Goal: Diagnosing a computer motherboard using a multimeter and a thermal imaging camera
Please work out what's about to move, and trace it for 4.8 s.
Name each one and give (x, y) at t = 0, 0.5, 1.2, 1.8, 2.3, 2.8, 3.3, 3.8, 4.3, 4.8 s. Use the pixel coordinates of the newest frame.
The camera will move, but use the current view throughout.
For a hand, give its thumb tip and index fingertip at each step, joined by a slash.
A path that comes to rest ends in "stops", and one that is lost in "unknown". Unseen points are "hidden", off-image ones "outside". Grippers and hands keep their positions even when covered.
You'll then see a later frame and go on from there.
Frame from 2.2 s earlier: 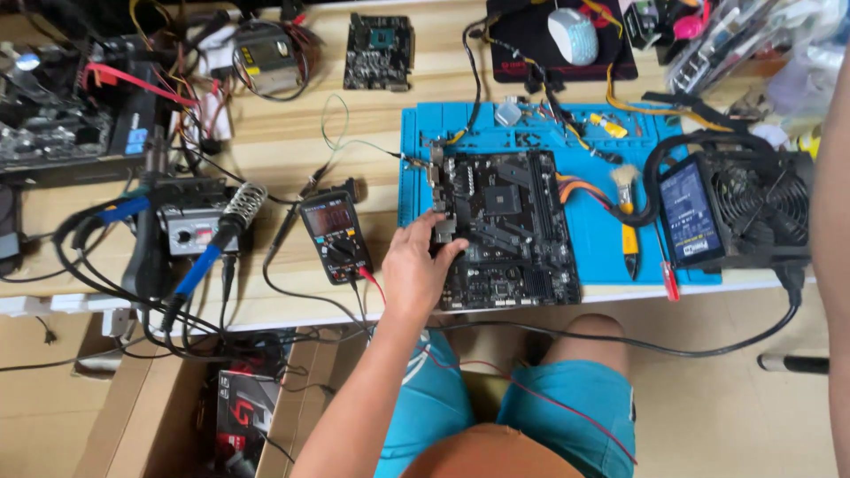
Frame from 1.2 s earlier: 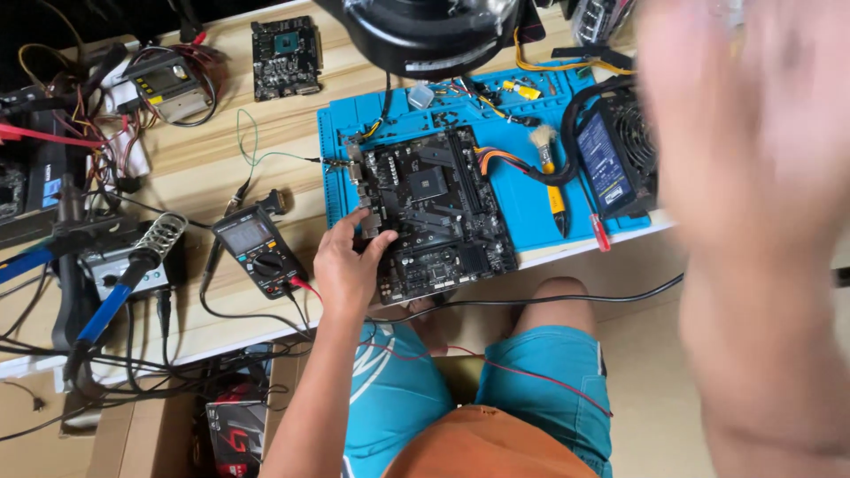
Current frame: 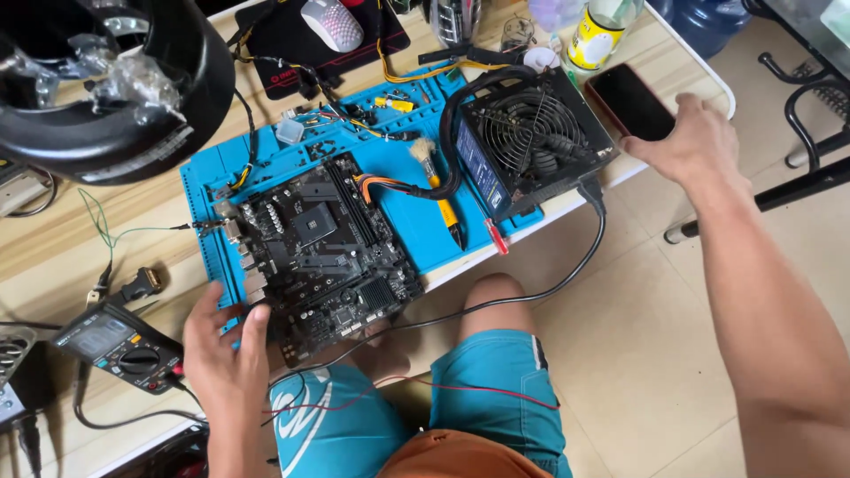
red-cased smartphone with thermal camera attachment: (634, 105) (682, 145) (378, 368) (310, 383) (323, 377) (326, 373) (346, 369) (353, 359) (348, 360) (318, 358)
left hand: (258, 309)/(215, 286) (372, 402)/(366, 362) (383, 400)/(395, 332) (254, 406)/(344, 321) (261, 395)/(359, 315) (270, 384)/(375, 335) (291, 375)/(379, 321) (296, 367)/(388, 327) (292, 366)/(382, 325) (263, 372)/(352, 304)
right hand: (628, 147)/(674, 112) (682, 156)/(689, 174) (406, 443)/(413, 333) (402, 449)/(411, 340) (381, 448)/(378, 336) (383, 448)/(376, 334) (377, 371)/(384, 310) (349, 463)/(328, 395) (357, 437)/(346, 381) (379, 423)/(377, 363)

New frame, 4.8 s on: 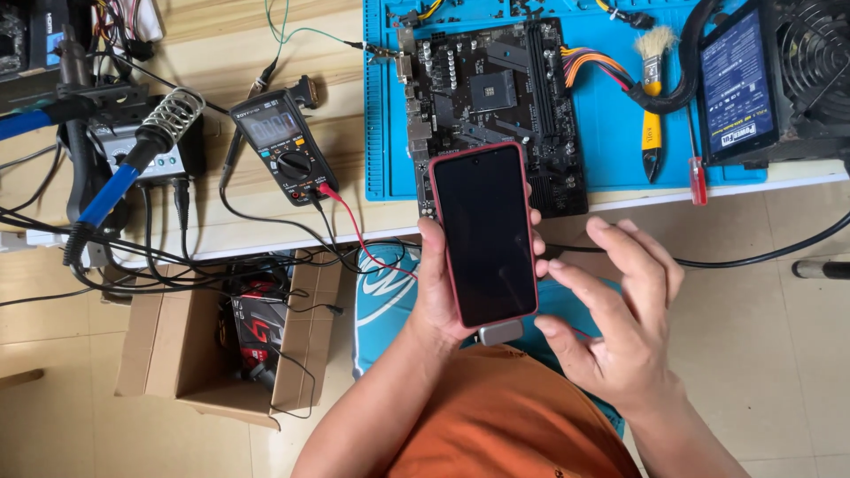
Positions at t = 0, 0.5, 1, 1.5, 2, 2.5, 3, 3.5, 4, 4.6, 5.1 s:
red-cased smartphone with thermal camera attachment: (483, 235) (478, 226) (481, 229) (489, 232) (501, 242) (504, 243) (497, 234) (509, 244) (516, 251) stops
left hand: (424, 226)/(525, 194) (412, 215)/(519, 196) (418, 222)/(530, 216) (425, 222)/(539, 220) (436, 227)/(547, 224) (438, 229)/(542, 203) (434, 225)/(539, 195) (445, 229)/(544, 215) (451, 235)/(552, 221) (456, 238)/(556, 229) (454, 235)/(560, 225)
right hand: (545, 324)/(554, 264) (527, 336)/(533, 277) (515, 334)/(529, 279) (509, 335)/(524, 274) (505, 349)/(532, 261) (522, 344)/(555, 256) (553, 311)/(580, 255) (520, 331)/(547, 258) (527, 313)/(561, 235) (525, 300)/(548, 213) (541, 313)/(589, 216)

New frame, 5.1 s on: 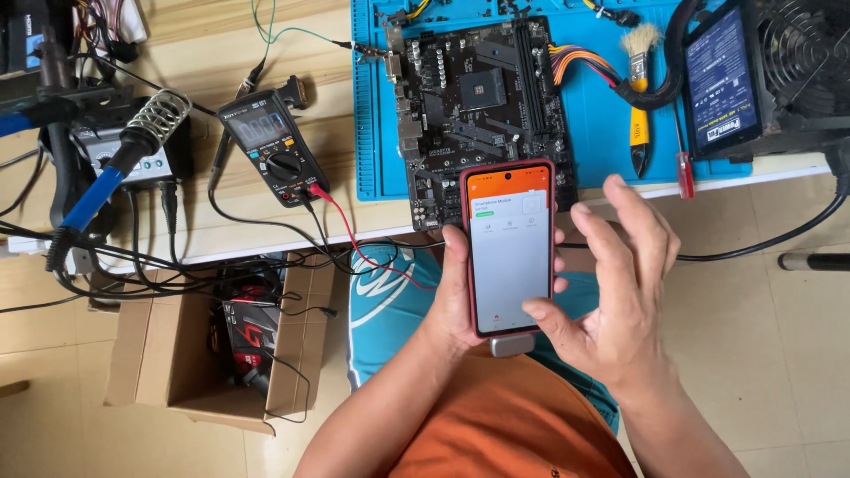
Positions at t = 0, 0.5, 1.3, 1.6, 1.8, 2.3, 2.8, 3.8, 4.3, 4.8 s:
red-cased smartphone with thermal camera attachment: (509, 248) (499, 242) (499, 225) (501, 223) (503, 223) (498, 231) (487, 237) (520, 267) stops
left hand: (445, 234)/(550, 221) (434, 229)/(543, 218) (433, 229)/(534, 193) (440, 235)/(533, 189) (444, 235)/(532, 188) (421, 222)/(527, 189) (399, 211)/(510, 177) (449, 225)/(537, 215) (460, 208)/(545, 212) (465, 200)/(555, 209)
right hand: (533, 308)/(578, 210) (558, 294)/(588, 220) (525, 317)/(559, 235) (496, 332)/(564, 228) (483, 329)/(564, 227) (492, 318)/(570, 238) (486, 336)/(557, 240) (548, 225)/(561, 202) (561, 212)/(560, 206) (565, 201)/(561, 208)

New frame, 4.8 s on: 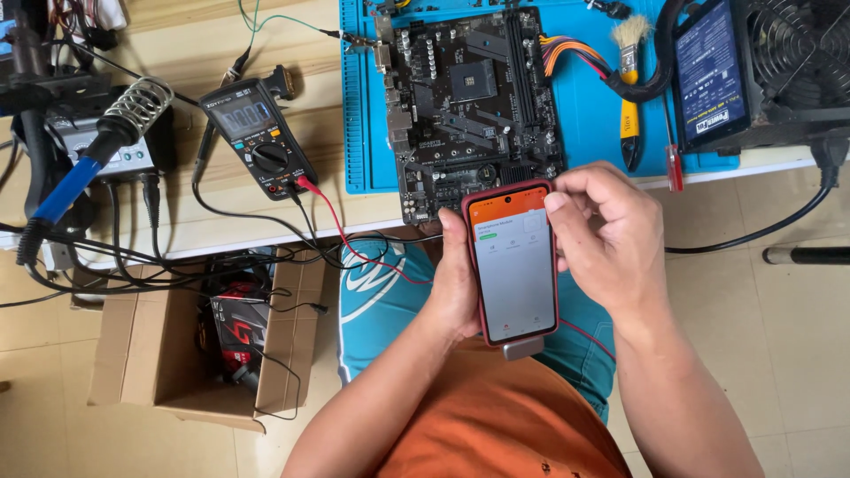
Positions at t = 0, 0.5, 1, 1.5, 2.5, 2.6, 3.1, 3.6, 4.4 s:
left hand: (455, 193)/(546, 203) (435, 194)/(525, 199) (437, 189)/(535, 200) (438, 189)/(538, 199) (445, 193)/(535, 200) (447, 191)/(537, 198) (445, 189)/(535, 198) (438, 189)/(536, 195) (442, 197)/(544, 205)
right hand: (556, 195)/(552, 201) (532, 223)/(541, 190) (538, 240)/(539, 193) (539, 243)/(543, 192) (517, 244)/(544, 194) (513, 242)/(545, 194) (509, 240)/(543, 193) (529, 307)/(536, 260) (517, 323)/(521, 285)

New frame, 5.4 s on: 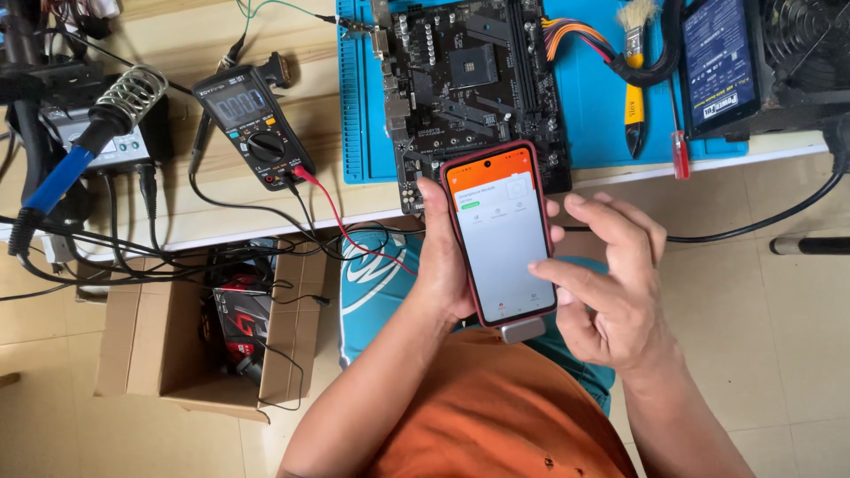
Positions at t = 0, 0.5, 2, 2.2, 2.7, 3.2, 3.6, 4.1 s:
red-cased smartphone with thermal camera attachment: (499, 234) (499, 233) (509, 236) (504, 225) (491, 206) (496, 204) (505, 215) (521, 244)
left hand: (419, 187)/(536, 186) (418, 187)/(534, 184) (431, 187)/(548, 187) (419, 175)/(543, 176) (400, 160)/(534, 162) (404, 157)/(551, 175) (420, 168)/(550, 180) (451, 195)/(543, 194)
right hand: (579, 283)/(532, 265) (587, 270)/(532, 246) (583, 266)/(553, 242) (575, 278)/(577, 230) (554, 278)/(576, 202) (542, 278)/(583, 195) (523, 281)/(579, 187) (554, 215)/(565, 192)

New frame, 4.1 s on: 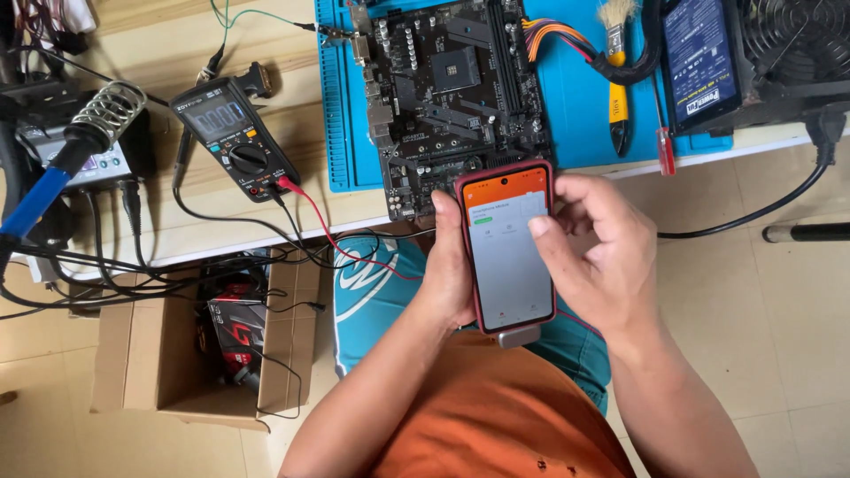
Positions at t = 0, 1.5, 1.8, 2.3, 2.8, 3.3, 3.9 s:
left hand: (436, 199)/(528, 195) (439, 195)/(530, 196) (452, 189)/(531, 200) (461, 182)/(537, 199) (470, 174)/(552, 201) (472, 174)/(549, 201) (465, 175)/(551, 191)
right hand: (538, 218)/(549, 193) (550, 210)/(541, 189) (545, 207)/(547, 198) (559, 197)/(552, 202) (570, 185)/(554, 204) stops

